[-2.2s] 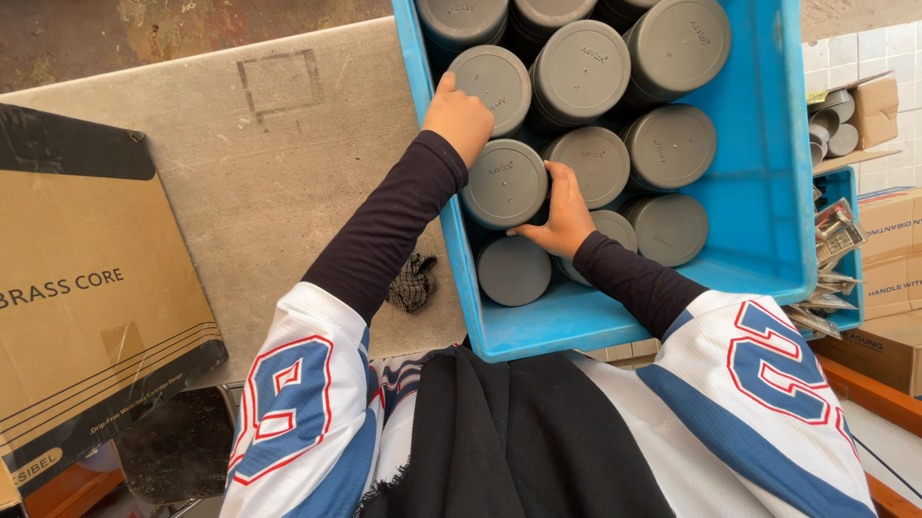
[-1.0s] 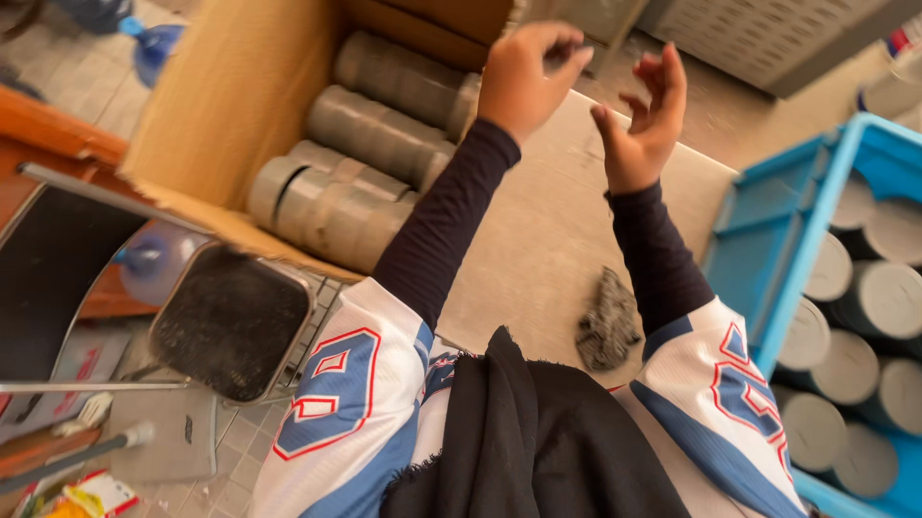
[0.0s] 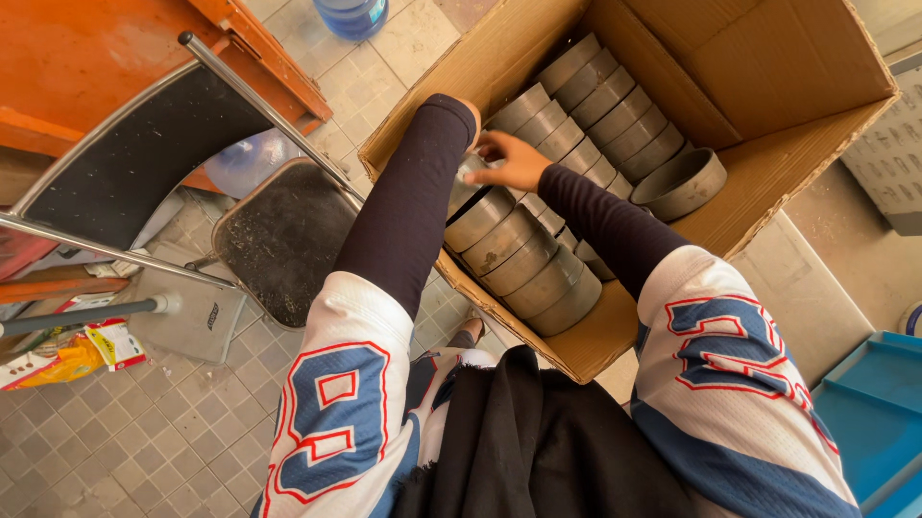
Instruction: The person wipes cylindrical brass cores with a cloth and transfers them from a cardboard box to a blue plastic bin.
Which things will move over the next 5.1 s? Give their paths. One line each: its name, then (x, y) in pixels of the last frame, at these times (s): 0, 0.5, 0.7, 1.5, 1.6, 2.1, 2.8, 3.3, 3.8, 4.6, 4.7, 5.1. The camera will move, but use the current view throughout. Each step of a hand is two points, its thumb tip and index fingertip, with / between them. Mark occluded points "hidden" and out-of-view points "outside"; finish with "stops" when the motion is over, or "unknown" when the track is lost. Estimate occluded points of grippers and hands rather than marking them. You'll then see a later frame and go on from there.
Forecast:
gray cylindrical cap: (465, 181) (514, 111) (540, 83) (482, 167) (480, 168) (515, 164) outside (725, 392) (680, 378) (655, 362) (650, 357) (660, 366)
gray checkered cloth: (693, 424) (693, 424) (693, 424) (693, 424) (693, 424) (693, 424) (693, 424) (693, 424) (693, 424) (666, 341) (667, 340) (641, 383)
left hand: (484, 132)/(471, 133) (550, 100)/(490, 99) (558, 129)/(515, 72) (491, 226)/(449, 190) (493, 230)/(461, 194) (565, 194)/(521, 154) (855, 327)/(918, 166) (707, 440)/(762, 356) (683, 434)/(718, 345) (660, 409)/(684, 331) (654, 405)/(669, 330) (655, 394)/(680, 323)
right hand: (457, 180)/(470, 141) (491, 132)/(524, 86) (528, 103)/(563, 56) (455, 190)/(473, 120) (453, 188)/(469, 122) (502, 95)/(512, 95) outside (754, 378)/(744, 360) (700, 379)/(708, 360) (656, 338)/(699, 320) (653, 334)/(690, 314) (632, 398)/(634, 375)

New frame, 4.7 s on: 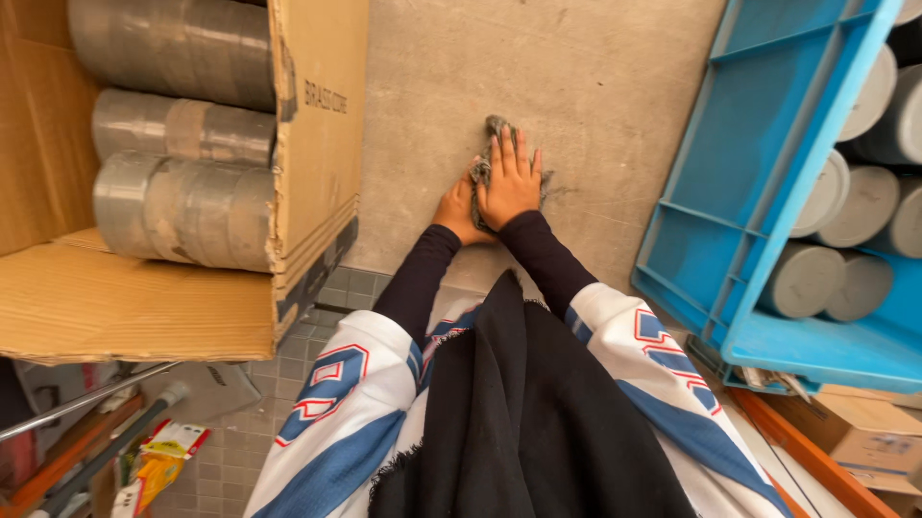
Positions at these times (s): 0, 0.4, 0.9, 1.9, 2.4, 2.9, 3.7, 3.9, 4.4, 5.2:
gray cylindrical cap: (493, 199) (508, 200) (500, 198) (496, 199) (505, 196) (512, 196) (502, 177) (512, 177) (516, 178) (525, 165)
gray checkered cloth: (497, 170) (506, 230) (497, 185) (495, 176) (507, 188) (538, 174) (527, 186) (530, 205) (531, 212) (539, 180)
left hand: (513, 250)/(484, 161) (514, 235)/(485, 148) (511, 233)/(473, 146) (490, 223)/(467, 146) (502, 221)/(476, 148) (526, 236)/(497, 158) (493, 204)/(484, 147) (486, 198)/(482, 150) (501, 240)/(532, 152) (545, 199)/(526, 152)
right hand: (470, 180)/(484, 132) (493, 255)/(478, 234) (485, 195)/(480, 161) (478, 197)/(479, 152) (487, 204)/(489, 168) (536, 147)/(548, 157) (498, 183)/(510, 143) (477, 208)/(466, 182) (531, 189)/(531, 160) (518, 195)/(566, 135)

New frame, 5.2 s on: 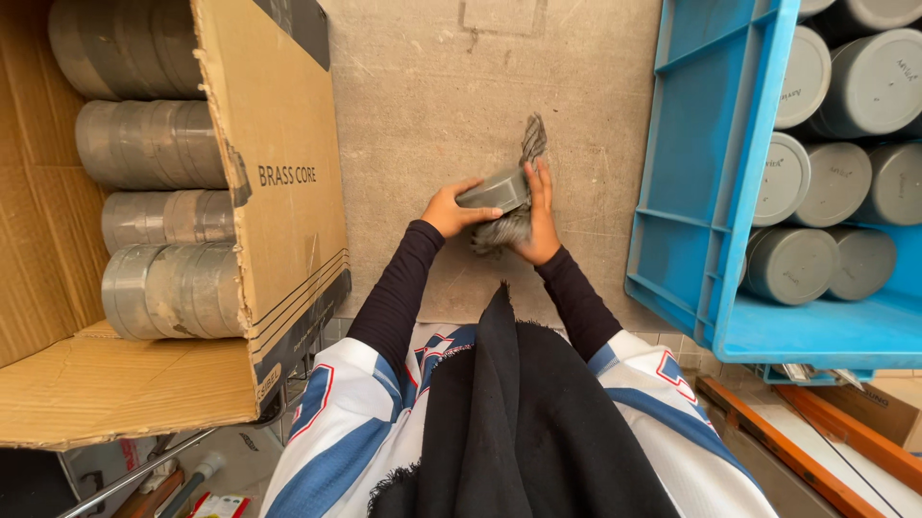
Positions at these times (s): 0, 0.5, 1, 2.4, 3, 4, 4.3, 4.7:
gray cylindrical cap: (494, 194) (489, 229) (481, 261) (481, 217) (493, 209) (498, 211) (498, 216) (494, 195)
gray checkered cloth: (519, 204) (509, 207) (496, 210) (500, 206) (535, 187) (522, 206) (511, 205) (510, 205)
left hand: (516, 223)/(495, 182) (514, 261)/(493, 208) (521, 290)/(491, 233) (500, 217)/(470, 193) (469, 189)/(466, 196) (518, 205)/(483, 185) (521, 215)/(488, 187) (505, 203)/(465, 176)
right hand: (491, 223)/(524, 162) (489, 234)/(501, 199) (483, 240)/(454, 229) (516, 202)/(515, 178) (557, 199)/(561, 181) (516, 196)/(524, 186) (503, 207)/(496, 183) (510, 183)/(522, 176)

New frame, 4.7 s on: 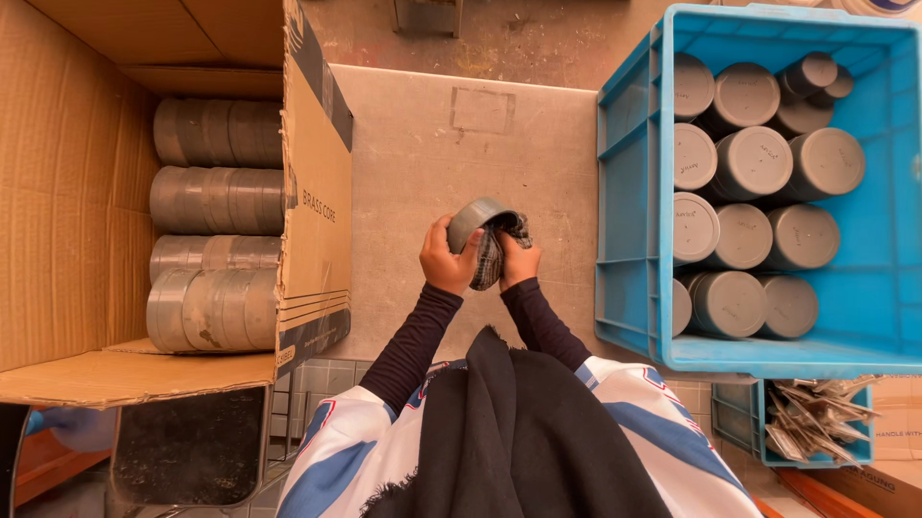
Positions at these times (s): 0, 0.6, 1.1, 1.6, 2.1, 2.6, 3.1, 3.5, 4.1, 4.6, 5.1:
gray cylindrical cap: (480, 233) (488, 218) (479, 214) (469, 213) (481, 211) (484, 211) (480, 212) (474, 223) (475, 227) (478, 254) (469, 230)
gray checkered cloth: (494, 252) (490, 257) (495, 235) (495, 206) (486, 245) (492, 244) (510, 214) (478, 262) (484, 254) (488, 229) (473, 276)
left hand: (488, 237)/(458, 221) (494, 245)/(460, 214) (492, 221)/(460, 207) (489, 216)/(461, 211) (486, 215)/(463, 209) (496, 217)/(469, 208) (487, 216)/(469, 214) (480, 231)/(466, 213) (477, 220)/(471, 221) (507, 237)/(486, 218) (470, 206)/(446, 199)
right hand: (493, 233)/(503, 230) (495, 219)/(500, 214) (492, 212)/(495, 209) (498, 198)/(496, 199) (487, 218)/(490, 226) (488, 214)/(493, 214) (507, 205)/(512, 215) (470, 239)/(479, 246) (482, 226)/(490, 225) (492, 230)/(491, 227) (461, 253)/(476, 257)

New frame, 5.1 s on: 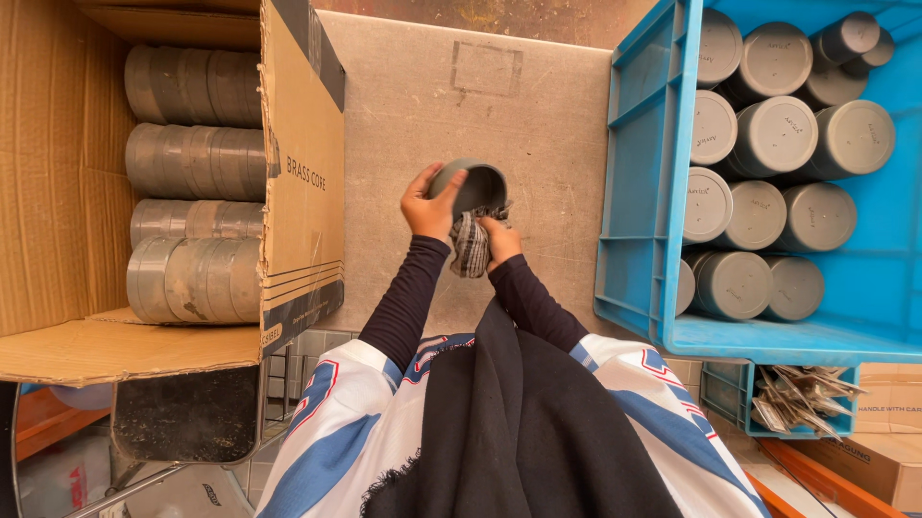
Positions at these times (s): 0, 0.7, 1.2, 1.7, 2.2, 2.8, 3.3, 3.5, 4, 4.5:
gray cylindrical cap: (471, 193) (481, 210) (478, 203) (483, 218) (486, 217) (480, 191) (477, 206) (479, 216) (473, 202) (462, 222)
gray checkered cloth: (473, 242) (465, 232) (481, 200) (481, 217) (499, 223) (527, 188) (489, 168) (472, 173) (480, 236) (463, 235)
left hand: (473, 166)/(446, 158) (464, 166)/(456, 167) (469, 161)/(459, 162) (491, 172)/(481, 174) (499, 158)/(506, 174) (453, 159)/(463, 165) (446, 178)/(466, 179) (456, 181)/(475, 184) (445, 184)/(457, 190) (449, 191)/(467, 191)
right hand: (462, 217)/(477, 221) (464, 249)/(438, 225) (485, 219)/(490, 209) (479, 199)/(480, 197) (483, 266)/(476, 234) (530, 165)/(530, 171) (488, 144)/(488, 145) (461, 168)/(466, 163) (467, 255)/(465, 239) (447, 187)/(450, 180)

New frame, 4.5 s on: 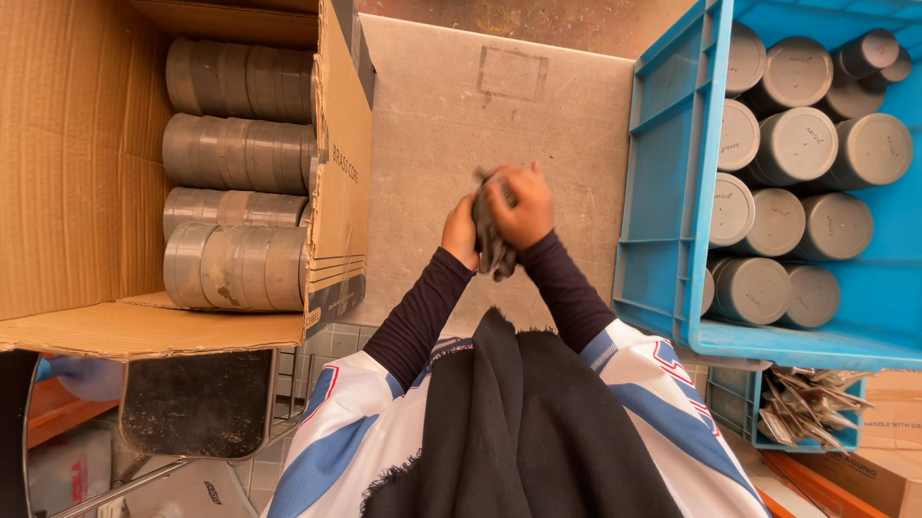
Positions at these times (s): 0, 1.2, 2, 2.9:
gray cylindrical cap: (491, 219) (466, 193) (487, 237) (507, 203)
gray checkered cloth: (496, 230) (497, 208) (501, 214) (532, 262)
left hand: (482, 188)/(497, 189) (424, 185)/(451, 185) (472, 204)/(486, 211) (468, 192)/(480, 190)
right hand: (482, 182)/(485, 176) (461, 213)/(518, 188) (505, 176)/(501, 169) (537, 219)/(537, 204)

